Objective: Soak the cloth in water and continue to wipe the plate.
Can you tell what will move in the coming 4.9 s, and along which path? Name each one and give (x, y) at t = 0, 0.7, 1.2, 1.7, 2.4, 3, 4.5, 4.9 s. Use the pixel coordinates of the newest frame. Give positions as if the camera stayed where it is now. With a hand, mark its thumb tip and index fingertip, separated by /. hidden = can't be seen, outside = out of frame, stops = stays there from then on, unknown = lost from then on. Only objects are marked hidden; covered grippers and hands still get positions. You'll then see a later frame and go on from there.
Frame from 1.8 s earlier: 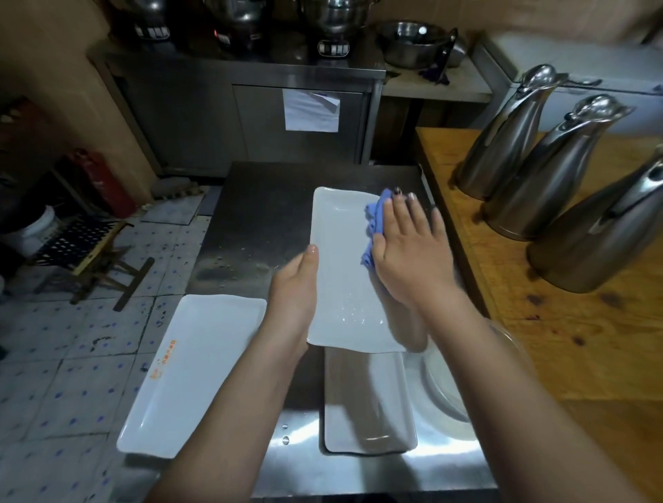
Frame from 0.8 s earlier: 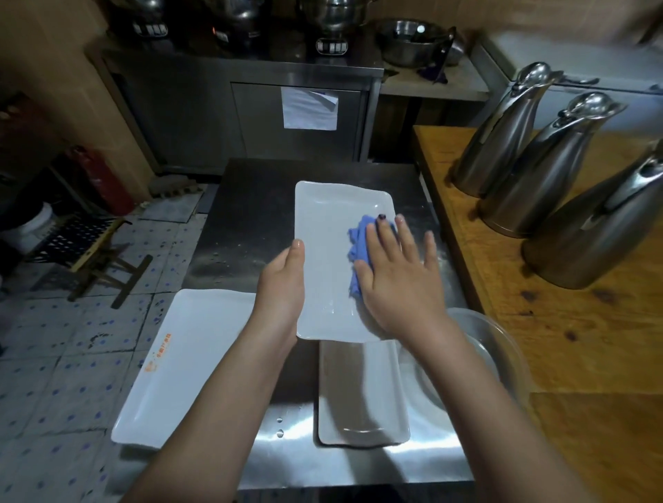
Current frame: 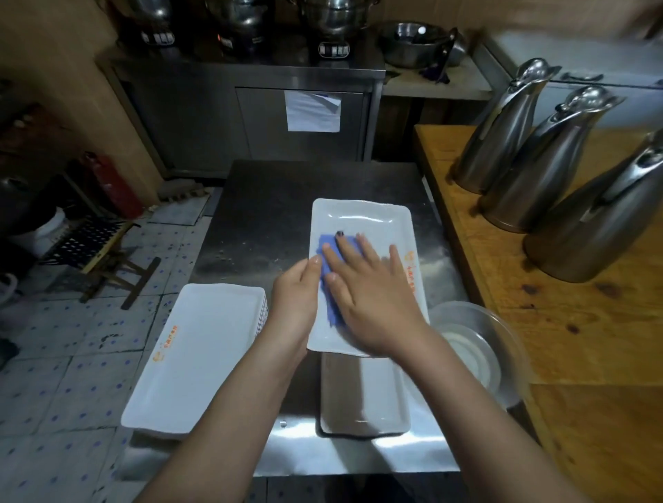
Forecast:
blue cloth: (331, 275) (382, 265) (383, 279) (401, 303) (398, 350) (389, 360) (390, 247) (411, 249)
white rectangular plate: (365, 277) (353, 278) (364, 297) (364, 309) (347, 361) (347, 361) (355, 390) (355, 390)
white rectangular plate: hidden hidden (385, 238) (385, 238) (385, 238) (385, 238) (354, 215) (353, 221)
left hand: (315, 252)/(335, 262) (305, 255)/(327, 269) (320, 271)/(343, 287) (333, 296)/(357, 303) (323, 352)/(325, 360) (325, 356)/(320, 357) (329, 221)/(329, 224) (315, 222)/(314, 226)
right hand: (329, 272)/(325, 236) (387, 269)/(389, 238) (386, 278)/(392, 248) (408, 282)/(411, 267) (404, 337)/(399, 325) (393, 348)/(392, 337) (395, 233)/(389, 233) (420, 228)/(420, 228)

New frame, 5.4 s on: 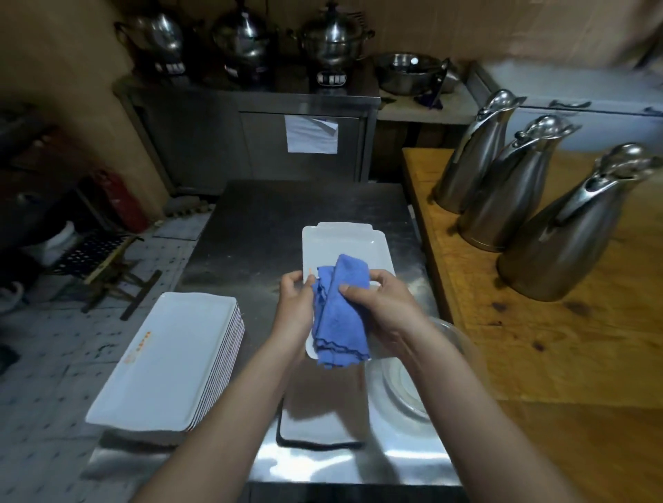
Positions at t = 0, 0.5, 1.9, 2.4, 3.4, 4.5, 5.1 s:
blue cloth: (341, 311) (346, 362) (361, 261) (362, 252) (372, 249) (359, 277) (344, 316)
white rectangular plate: (348, 285) (385, 311) (352, 303) (352, 301) (345, 294) (331, 301) (316, 307)
left hand: (314, 269)/(313, 272) (327, 278)/(337, 284) (315, 266)/(333, 271) (312, 268)/(335, 275) (302, 259)/(325, 267) (291, 266)/(311, 275) (276, 273)/(292, 272)
right hand: (336, 286)/(348, 279) (336, 320)/(327, 273) (362, 248)/(370, 215) (366, 249)/(372, 217) (368, 247)/(386, 207) (357, 274)/(364, 243) (349, 294)/(343, 273)

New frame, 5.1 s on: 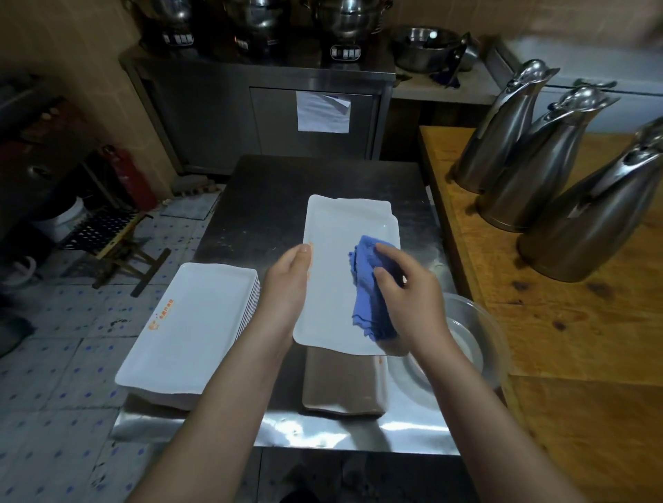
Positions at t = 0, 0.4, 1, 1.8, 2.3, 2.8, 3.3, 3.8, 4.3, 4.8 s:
blue cloth: (371, 287) (383, 284) (382, 321) (376, 336) (377, 338) (382, 298) (372, 241) (374, 248) (396, 246) (362, 239)
white rectangular plate: (347, 276) (348, 304) (343, 349) (351, 351) (345, 350) (349, 364) stops
white rectangular plate: (371, 205) (371, 205) (371, 205) (371, 205) (371, 205) (371, 205) (349, 184) (340, 166) (335, 162) (344, 171)
left hand: (304, 241)/(319, 242) (301, 274)/(319, 279) (309, 326)/(317, 347) (313, 334)/(317, 343) (314, 334)/(318, 351) (313, 290)/(310, 286) (335, 226)/(326, 231) (327, 223)/(328, 226) (314, 211)/(311, 216) (317, 214)/(319, 222)
right hand: (377, 265)/(371, 244) (391, 259)/(395, 242) (384, 307)/(384, 295) (379, 323)/(381, 312) (379, 326)/(380, 318) (385, 284)/(387, 281) (376, 225)/(378, 225) (382, 233)/(380, 235) (402, 230)/(402, 233) (359, 222)/(365, 214)

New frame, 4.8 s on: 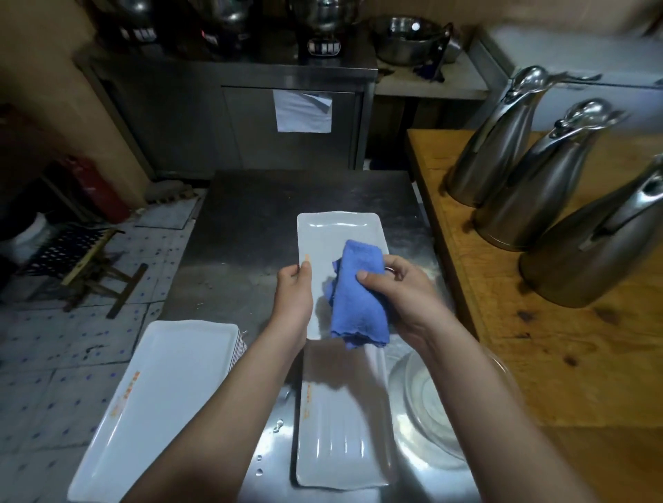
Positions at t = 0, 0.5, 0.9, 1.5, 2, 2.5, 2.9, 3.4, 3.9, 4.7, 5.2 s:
blue cloth: (358, 295) (328, 322) (347, 290) (336, 302) (342, 246) (332, 252) (326, 263) (328, 278) (286, 297) (334, 234) (339, 253)
white rectangular plate: (340, 272) (344, 289) (341, 302) (337, 299) (355, 313) (354, 315) (326, 303) (315, 290) (323, 289) (335, 289) (339, 299)
left hand: (304, 258)/(306, 265) (294, 262)/(320, 277) (293, 268)/(320, 287) (284, 261)/(311, 282) (307, 274)/(330, 298) (303, 277)/(328, 299) (278, 272)/(304, 290) (266, 260)/(292, 277) (263, 257)/(290, 275) (287, 252)/(306, 277) (290, 263)/(309, 286)
right hand: (353, 275)/(361, 264) (333, 294)/(336, 255) (350, 268)/(355, 230) (341, 299)/(345, 253) (349, 242)/(356, 206) (331, 259)/(327, 220) (318, 284)/(332, 241) (331, 277)/(334, 236) (284, 309)/(281, 261) (336, 239)/(341, 205) (345, 256)/(345, 225)

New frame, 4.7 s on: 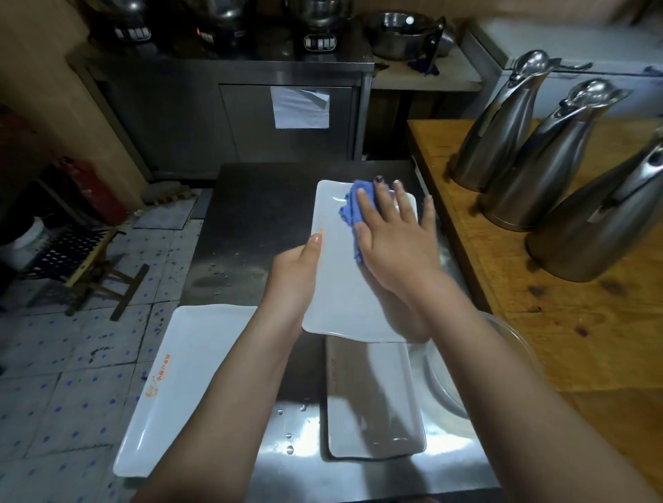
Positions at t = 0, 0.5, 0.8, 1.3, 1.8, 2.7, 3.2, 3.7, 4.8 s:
blue cloth: (356, 213) (363, 231) (347, 255) (359, 272) (380, 297) (404, 344) (402, 359) (402, 359) (397, 268)
white rectangular plate: (365, 262) (372, 272) (348, 266) (348, 275) (359, 302) (351, 368) (353, 373) (352, 370) (369, 406)
white rectangular plate: hidden hidden hidden hidden (409, 268) (409, 268) (409, 268) (409, 268) (369, 213)
left hand: (314, 230)/(334, 253) (317, 241)/(337, 262) (299, 238)/(319, 257) (300, 250)/(322, 269) (325, 281)/(349, 297) (323, 362)/(343, 376) (330, 370)/(335, 398) (332, 368)/(333, 385) (332, 250)/(333, 257)
right hand: (360, 217)/(362, 185) (370, 232)/(367, 204) (343, 275)/(343, 239) (363, 283)/(362, 252) (394, 292)/(381, 276) (404, 330)/(401, 321) (405, 339)/(398, 330) (402, 339)/(402, 340) (397, 254)/(398, 261)

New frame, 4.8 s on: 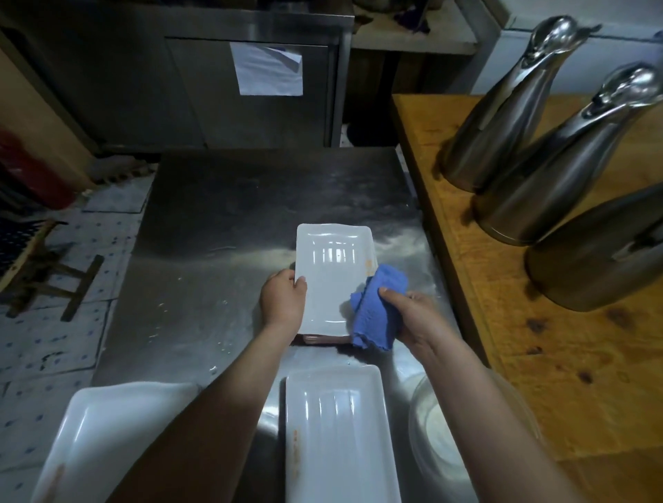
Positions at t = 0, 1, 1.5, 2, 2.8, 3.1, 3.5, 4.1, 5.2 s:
blue cloth: (376, 308) (392, 350) (339, 401) (349, 366) (310, 295) (356, 306) (318, 354) (367, 330) (396, 422)
white rectangular plate: (335, 279) (332, 386) outside outside outside outside outside outside outside
left hand: (298, 278)/(299, 286) (283, 301)/(284, 300) (299, 349)/(320, 357) (292, 363)/(319, 362) (297, 370)/(311, 345) (255, 355)/(290, 366) (274, 347)/(305, 354) (259, 327)/(289, 344) (287, 447)/(310, 464)
right hand: (376, 290)/(378, 299) (390, 328)/(384, 325) (332, 373)/(361, 303) (360, 348)/(361, 288) (313, 324)/(303, 268) (363, 337)/(363, 282) (321, 358)/(315, 300) (359, 335)/(362, 289) (400, 389)/(405, 389)

